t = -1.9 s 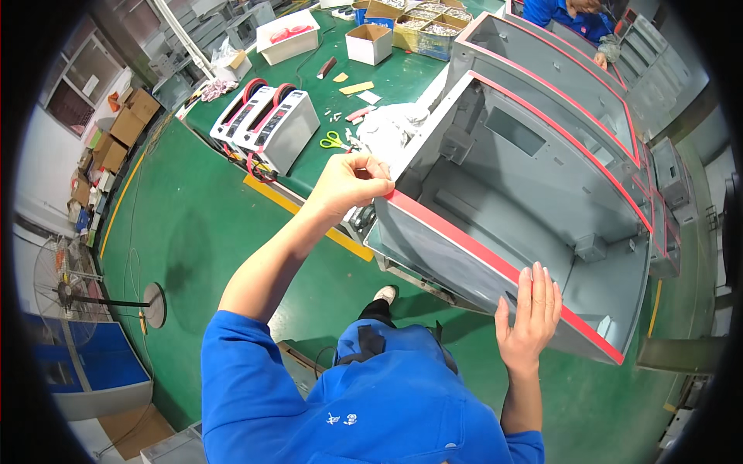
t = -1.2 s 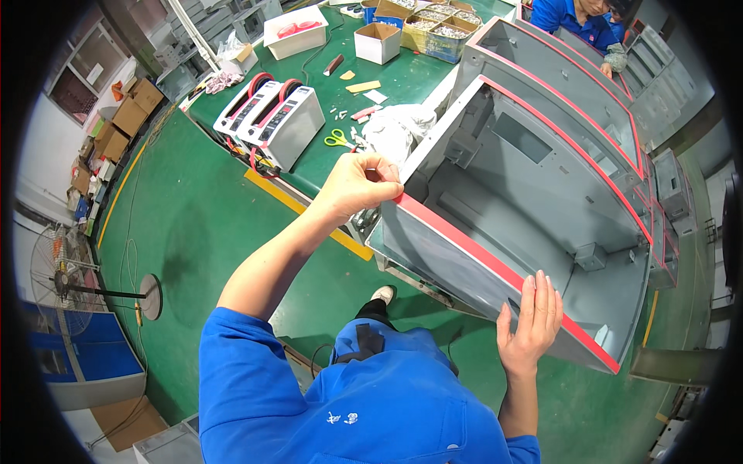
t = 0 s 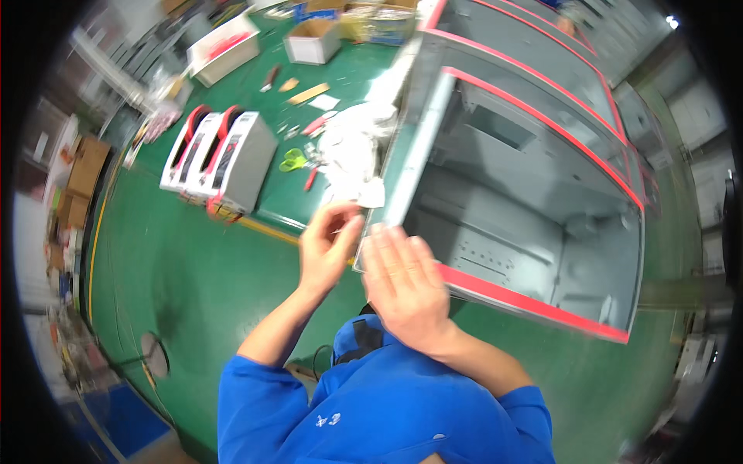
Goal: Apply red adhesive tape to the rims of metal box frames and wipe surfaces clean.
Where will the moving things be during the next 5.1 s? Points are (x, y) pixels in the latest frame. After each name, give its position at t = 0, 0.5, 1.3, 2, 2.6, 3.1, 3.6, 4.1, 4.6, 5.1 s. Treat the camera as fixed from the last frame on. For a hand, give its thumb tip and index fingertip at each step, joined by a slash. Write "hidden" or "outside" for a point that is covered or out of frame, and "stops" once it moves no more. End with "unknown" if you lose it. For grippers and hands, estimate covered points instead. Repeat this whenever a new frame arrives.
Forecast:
gray metal box frame: (517, 209) (517, 209) (512, 231) (517, 245) (338, 202) (469, 234) (514, 249) (554, 257) stops
long red tape strip: (511, 297) (558, 335) stops
short red tape strip: hidden hidden hidden hidden (222, 215) (217, 203) (291, 284) (372, 301) (375, 318) (408, 314)
left hand: (357, 224)/(354, 208) (402, 195)/(416, 168) (456, 282)/(463, 270) (349, 291)/(363, 285) (234, 239)/(232, 231) (218, 215)/(219, 217) (285, 285)/(285, 286) (350, 298)/(354, 294) (349, 323)/(370, 327) (379, 213)/(393, 211)
right hand: (380, 280)/(376, 243) (577, 337)/(596, 323) (640, 296)/(638, 298) (441, 339)/(485, 352) (444, 356)/(476, 347) (485, 363)/(507, 342) (616, 317)/(638, 300) (612, 345)/(630, 341) (359, 345)/(372, 343) (417, 405)/(430, 407)

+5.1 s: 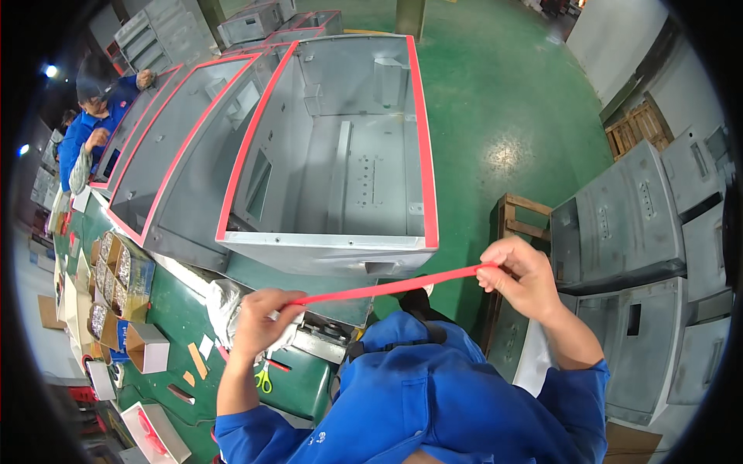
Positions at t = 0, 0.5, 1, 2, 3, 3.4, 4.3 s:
short red tape strip: (392, 287) (331, 233) (328, 237) (328, 240) (328, 240) (331, 239) (306, 237)
left hand: (303, 309)/(301, 297) (226, 244)/(224, 242) (208, 230)/(209, 233) (209, 229)/(209, 236) (210, 229)/(209, 235) (210, 230)/(212, 233) (226, 225)/(223, 232)
right hand: (482, 272)/(484, 260) (445, 224)/(448, 224) (433, 235)/(438, 237) (431, 239)/(436, 238) (432, 240)/(437, 235) (444, 234)/(440, 226) (448, 229)/(453, 216)

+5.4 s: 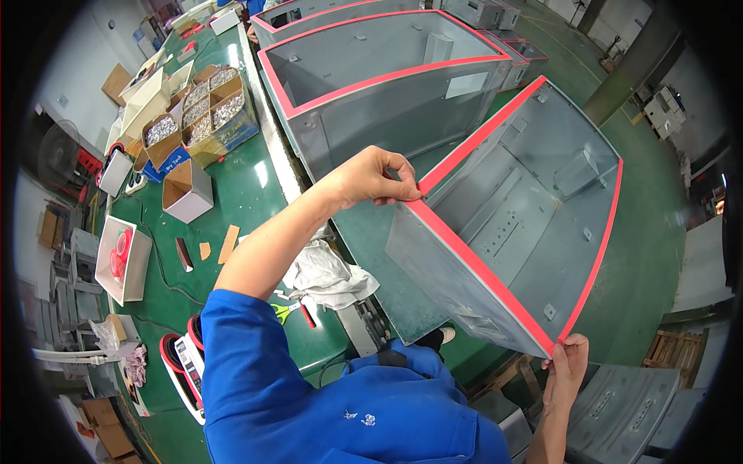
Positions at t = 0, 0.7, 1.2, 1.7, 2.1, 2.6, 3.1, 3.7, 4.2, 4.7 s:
gray metal box frame: (511, 220) (511, 220) (517, 220) (535, 232) (559, 239) (545, 216) (544, 223) (530, 227) (530, 227) (519, 223)
short red tape strip: (485, 276) (488, 279) (505, 288) (495, 293) (503, 296) (467, 278) (466, 270) (486, 279) (475, 283) (480, 275)
left hand: (415, 197)/(406, 196) (406, 196)/(403, 179) (405, 187)/(407, 169) (386, 186)/(389, 176) (364, 201)/(364, 186) (428, 292)/(422, 274) (393, 236)/(384, 217) (403, 198)/(409, 189) (394, 194)/(396, 191) (394, 192)/(392, 190)
right hand: (558, 346)/(568, 341) (552, 347)/(562, 341) (545, 360)/(553, 346) (539, 353)/(541, 354) (565, 321)/(561, 323) (439, 229)/(416, 224) (418, 210)/(402, 195) (437, 218)/(423, 198) (555, 305)/(552, 287) (543, 337)/(540, 324)

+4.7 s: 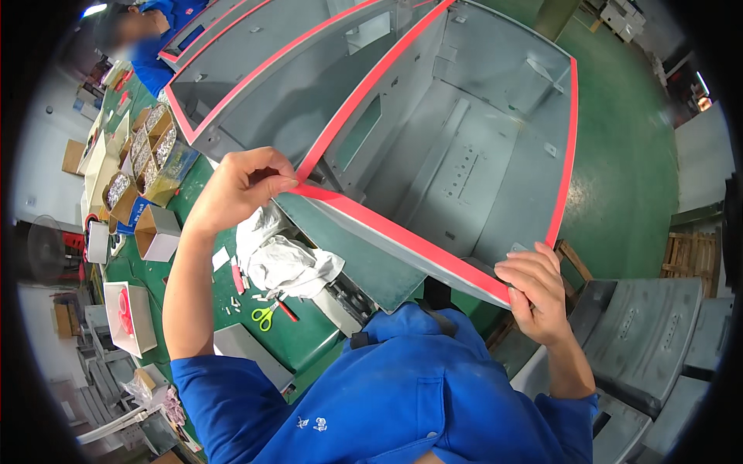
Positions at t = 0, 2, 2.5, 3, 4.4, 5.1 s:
short red tape strip: (403, 237) (399, 228) (400, 228) (402, 230) (379, 227) (425, 216)
metal file with red handle: (286, 309) (286, 309) (286, 309) (286, 309) hidden (465, 304)
left hand: (285, 178)/(284, 176) (302, 166)/(296, 168) (301, 167)/(296, 168) (301, 167)/(297, 168) (334, 161)/(331, 163) (320, 140)/(314, 142)
right hand: (513, 288)/(504, 274) (477, 285)/(478, 280) (478, 285)/(475, 279) (475, 286)/(470, 279) (297, 309)/(299, 303) (437, 328)/(433, 318)

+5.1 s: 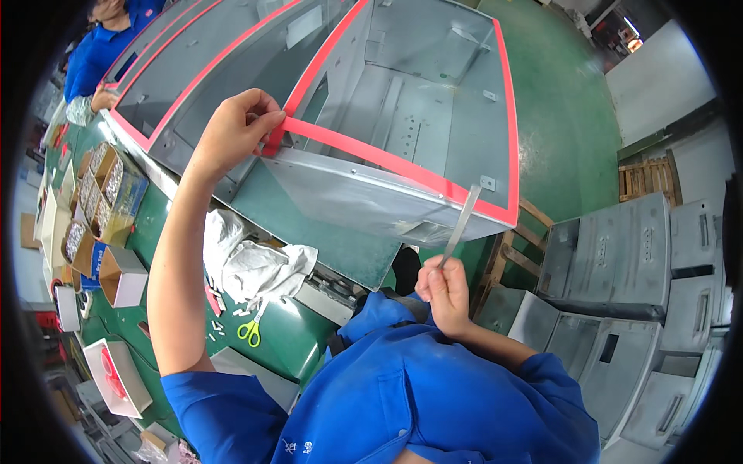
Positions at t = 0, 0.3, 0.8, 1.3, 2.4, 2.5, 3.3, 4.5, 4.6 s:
short red tape strip: (395, 164) (399, 162) (409, 154) (411, 153) (407, 150) (408, 151) (406, 148) (395, 177) (393, 180)
metal file with red handle: (457, 232) (456, 219) (458, 221) (465, 221) (438, 207) (436, 205) (319, 308) (307, 328) (307, 328)
left hand: (280, 115)/(274, 119) (285, 106)/(280, 110) (310, 89)/(304, 86) (312, 88)/(306, 88) (311, 88)/(305, 86) (310, 89)/(305, 86) (290, 92)/(286, 92) (270, 134)/(266, 141) (266, 137)/(261, 143)
right hand: (433, 276)/(426, 267) (441, 260)/(429, 261) (453, 261)/(439, 264) (472, 266)/(459, 271) (456, 244)/(445, 244) (458, 246)/(447, 245) (335, 312)/(333, 306) (524, 206)/(522, 185) (527, 202)/(520, 185)

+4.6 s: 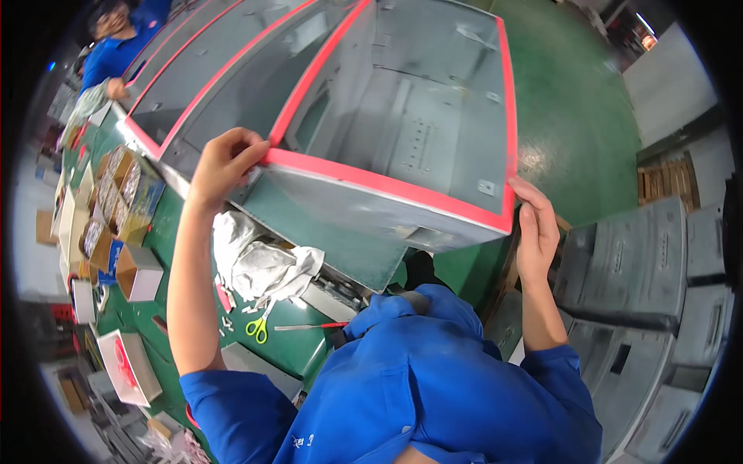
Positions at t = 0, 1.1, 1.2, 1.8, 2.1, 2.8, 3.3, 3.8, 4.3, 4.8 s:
left hand: (265, 146)/(262, 151) (262, 150)/(258, 154) (264, 148)/(259, 154) (276, 148)/(271, 151) (277, 148)/(273, 153) (280, 153)/(275, 157) (280, 155)/(276, 156) (280, 156)/(274, 158) (267, 156)/(265, 145) (240, 151)/(257, 153)
right hand: (525, 208)/(518, 190) (508, 223)/(499, 217) (509, 223)/(500, 216) (512, 221)/(506, 214) (511, 219)/(505, 213) (510, 215)/(499, 214) (511, 215)/(500, 217) (509, 217)/(499, 216) (508, 215)/(500, 193) (504, 237)/(499, 235)

